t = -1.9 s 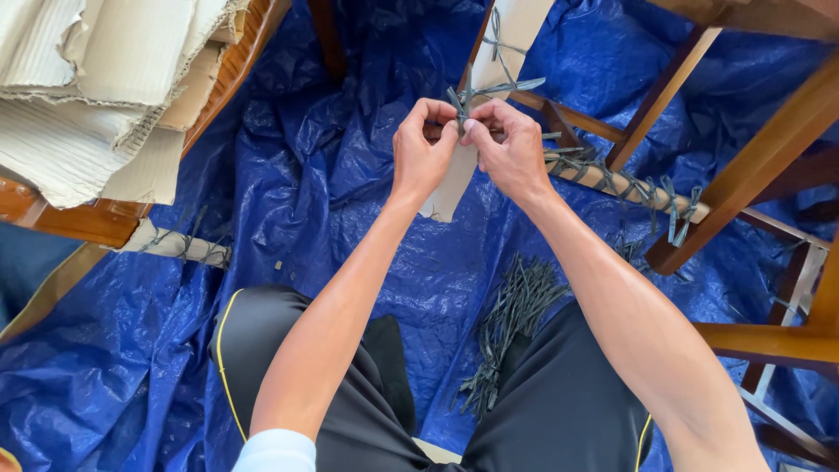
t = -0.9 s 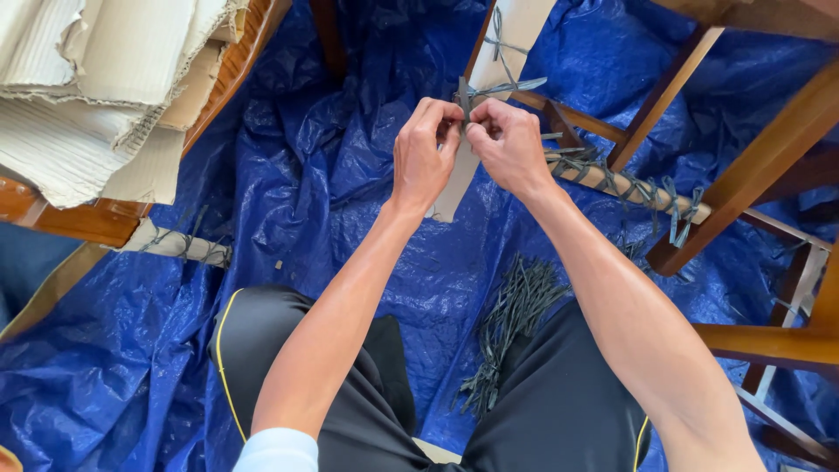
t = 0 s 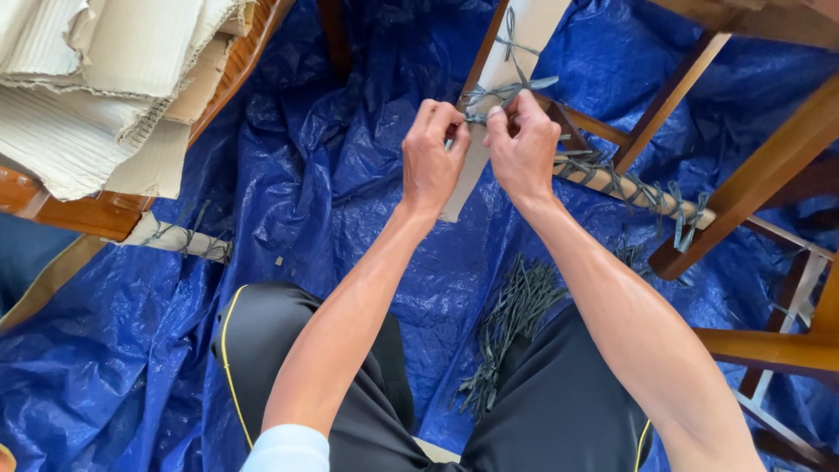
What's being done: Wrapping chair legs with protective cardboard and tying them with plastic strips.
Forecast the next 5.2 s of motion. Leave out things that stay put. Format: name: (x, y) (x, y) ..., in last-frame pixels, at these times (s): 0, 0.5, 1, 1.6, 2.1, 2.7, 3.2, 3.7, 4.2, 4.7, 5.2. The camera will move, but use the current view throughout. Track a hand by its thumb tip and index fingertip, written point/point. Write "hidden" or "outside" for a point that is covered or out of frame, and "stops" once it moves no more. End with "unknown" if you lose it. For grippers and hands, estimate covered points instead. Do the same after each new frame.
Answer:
bundle of gray plastic strips: (509, 323) (509, 323) (509, 323) (509, 323) (509, 323) (527, 301) (518, 300) (513, 311) (508, 305) (456, 276) (464, 273)
gray plastic strip: (476, 119) (490, 109) (509, 106) stops
left hand: (462, 123)/(458, 119) (442, 152)/(434, 115) (294, 455)/(276, 452) (298, 389)/(298, 390) (390, 396)/(378, 386) (471, 328)/(464, 312) (462, 325)/(458, 311) (457, 332)/(453, 321) (456, 335)/(451, 323) (435, 305)/(420, 289) (446, 302)/(437, 290)
right hand: (496, 103)/(499, 115) (542, 144)/(552, 145) (678, 275)/(679, 284) outside (525, 441)/(527, 436) (519, 292)/(559, 310) (493, 291)/(539, 300) (501, 297)/(516, 302) (496, 280)/(508, 279) (457, 286)/(473, 276) (461, 302)/(464, 289)

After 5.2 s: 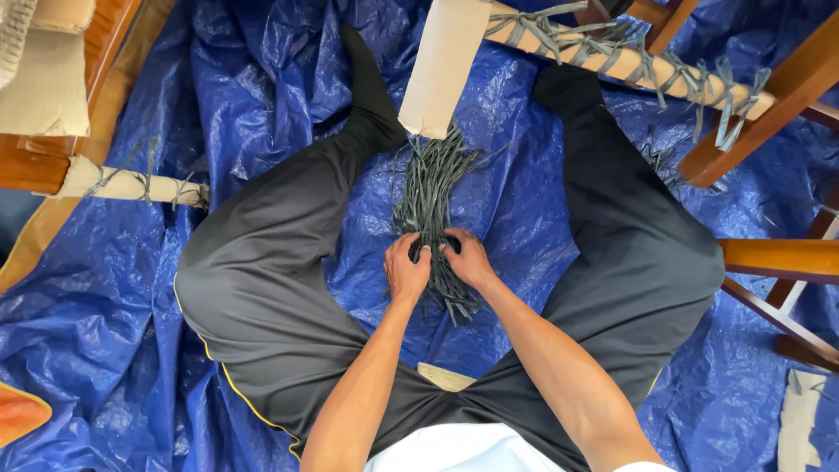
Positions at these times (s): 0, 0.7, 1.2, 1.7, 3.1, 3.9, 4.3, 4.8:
bundle of gray plastic strips: (433, 223) (428, 254) stops
gray plastic strip: hidden (493, 187) (488, 73) hidden (469, 73) (432, 61) (442, 73) (462, 52)
left hand: (426, 248)/(416, 235) (418, 219)/(410, 203) (471, 91)/(424, 34) (450, 96)/(423, 41) (457, 73)/(458, 53) (426, 59)/(419, 53) (444, 106)/(440, 98) (436, 37)/(448, 25)
right hand: (445, 245)/(448, 230) (496, 199)/(487, 200) (485, 72)/(472, 60) (467, 56)/(463, 62) (476, 74)/(484, 71) (465, 56)/(467, 47) (459, 58)/(456, 42) (457, 63)/(447, 56)

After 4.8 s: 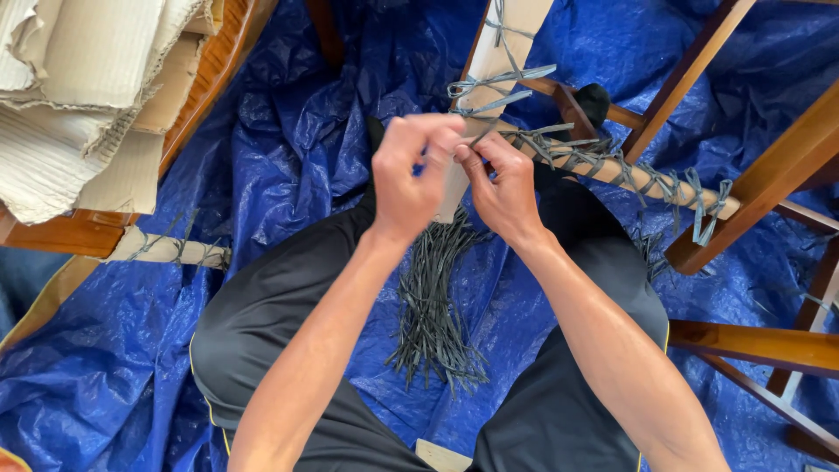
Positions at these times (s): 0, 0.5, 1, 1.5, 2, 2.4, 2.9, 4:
left hand: (445, 133)/(454, 126) (455, 136)/(441, 147) (435, 126)/(441, 133) (420, 114)/(425, 125) (425, 119)/(430, 130) (425, 143)/(431, 148) (458, 137)/(455, 129) (452, 147)/(449, 139)
right hand: (460, 151)/(453, 146) (465, 156)/(466, 145) (470, 158)/(475, 152) (485, 160)/(490, 161) (472, 161)/(475, 153) (466, 144)/(468, 143) (457, 153)/(460, 144) (463, 146)/(467, 135)

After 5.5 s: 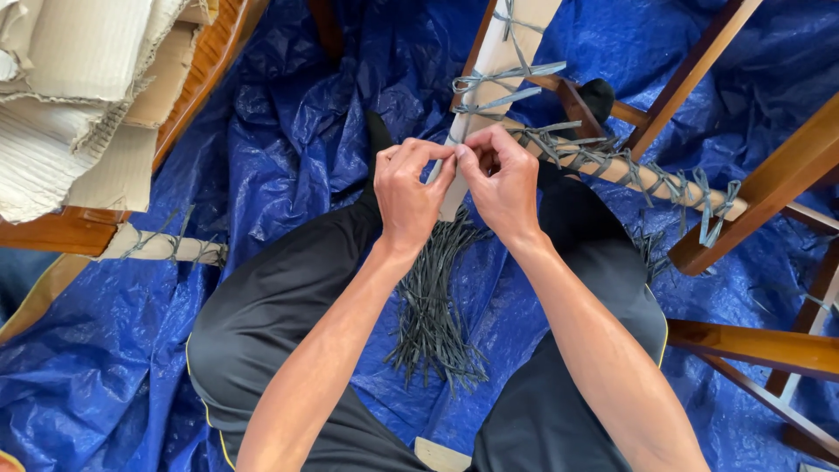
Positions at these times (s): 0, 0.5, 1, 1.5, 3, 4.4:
gray plastic strip: (456, 144) (465, 143) (475, 138) stops
gray plastic strip: hidden hidden hidden hidden (507, 197) (536, 250)
left hand: (453, 157)/(447, 154) (438, 141)/(433, 137) (405, 164)/(402, 157) (418, 255)/(414, 238) (421, 231)/(423, 224) (446, 250)/(435, 243)
right hand: (461, 147)/(469, 151) (486, 154)/(491, 160) (529, 180)/(543, 156) (530, 214)/(536, 209) (504, 209)/(489, 208) (536, 219)/(521, 216)

